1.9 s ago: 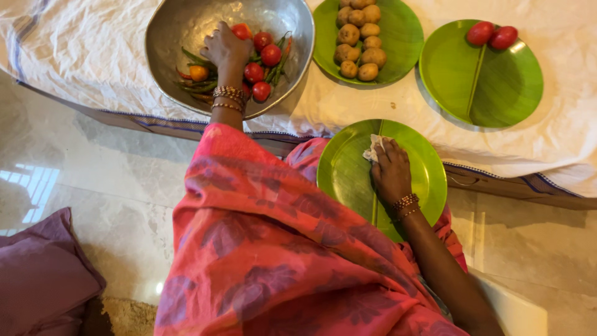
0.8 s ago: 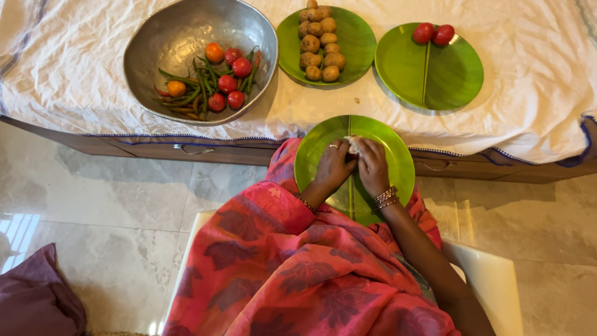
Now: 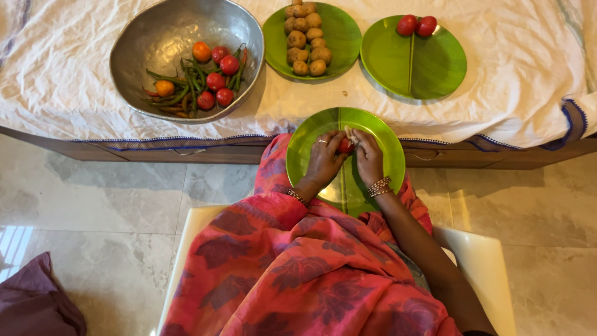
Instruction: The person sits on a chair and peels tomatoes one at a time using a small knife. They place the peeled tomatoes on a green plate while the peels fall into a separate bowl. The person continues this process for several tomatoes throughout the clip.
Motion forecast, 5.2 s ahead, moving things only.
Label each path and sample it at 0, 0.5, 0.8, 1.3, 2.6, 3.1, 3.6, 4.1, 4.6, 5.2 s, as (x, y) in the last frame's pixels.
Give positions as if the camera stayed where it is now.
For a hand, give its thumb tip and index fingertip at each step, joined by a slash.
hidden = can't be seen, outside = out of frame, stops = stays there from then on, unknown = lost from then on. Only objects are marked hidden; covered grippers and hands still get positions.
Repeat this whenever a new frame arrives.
small white cloth: (351, 135) (350, 139) (355, 138) (355, 138) (354, 141) (357, 144) (341, 147) (352, 148) (352, 137) (351, 134)
right hand: (358, 146)/(354, 130) (357, 149)/(353, 133) (361, 145)/(356, 132) (361, 145)/(355, 131) (354, 152)/(353, 129) (362, 151)/(356, 135) (350, 159)/(341, 147) (358, 157)/(351, 142) (356, 145)/(351, 129) (357, 144)/(350, 130)

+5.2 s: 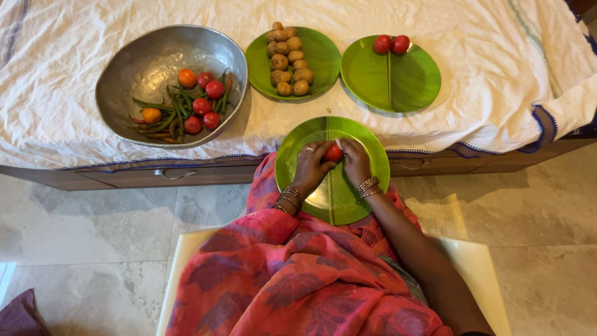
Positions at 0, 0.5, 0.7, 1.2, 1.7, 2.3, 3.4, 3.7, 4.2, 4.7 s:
small white cloth: (340, 146) (326, 152) (324, 152) (342, 149) (339, 145) (335, 147) (334, 146) (333, 144) (332, 147) (340, 146)
right hand: (346, 155)/(338, 141) (338, 162)/(328, 154) (337, 160)/(325, 150) (350, 156)/(341, 141) (347, 156)/(339, 140) (347, 157)/(336, 144) (347, 155)/(336, 144) (344, 158)/(333, 145) (343, 159)/(333, 147) (348, 158)/(339, 142)

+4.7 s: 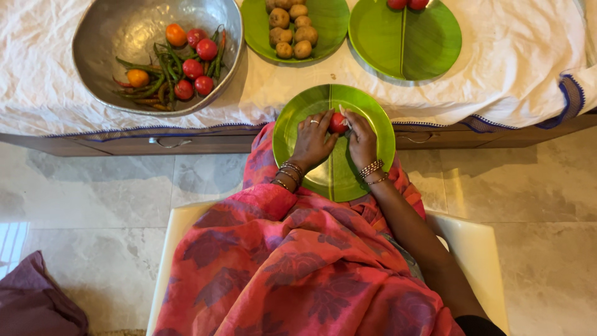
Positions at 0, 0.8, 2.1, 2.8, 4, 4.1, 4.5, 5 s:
small white cloth: (345, 118) (328, 125) (326, 126) (327, 123) (346, 125) (345, 122) (334, 118) (328, 121)
left hand: (337, 138)/(331, 112) (333, 145)/(332, 122) (331, 147)/(329, 124) (333, 146)/(328, 128) (338, 146)/(340, 118) (336, 142)/(338, 116) (337, 141)/(334, 117) (332, 141)/(327, 117)
right hand: (353, 131)/(344, 113) (337, 139)/(327, 129) (332, 139)/(325, 129) (335, 139)/(327, 127) (355, 136)/(347, 116) (353, 136)/(345, 116) (345, 135)/(337, 117) (335, 139)/(326, 125)

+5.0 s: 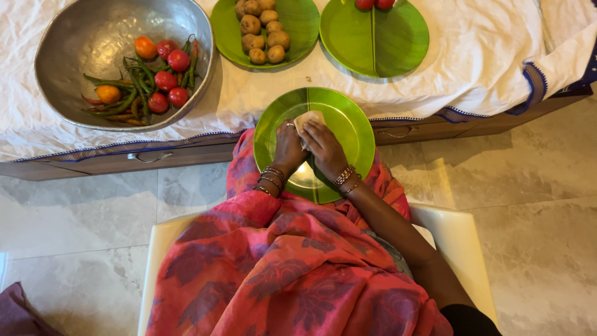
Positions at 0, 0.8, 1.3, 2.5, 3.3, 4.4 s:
small white cloth: (308, 123) (309, 123) (322, 121) (308, 125) (314, 126) (301, 133)
right hand: (316, 141)/(306, 128) (318, 140)/(308, 127) (329, 133)/(324, 120) (320, 138)/(310, 124) (325, 136)/(314, 123) (310, 143)/(307, 123)

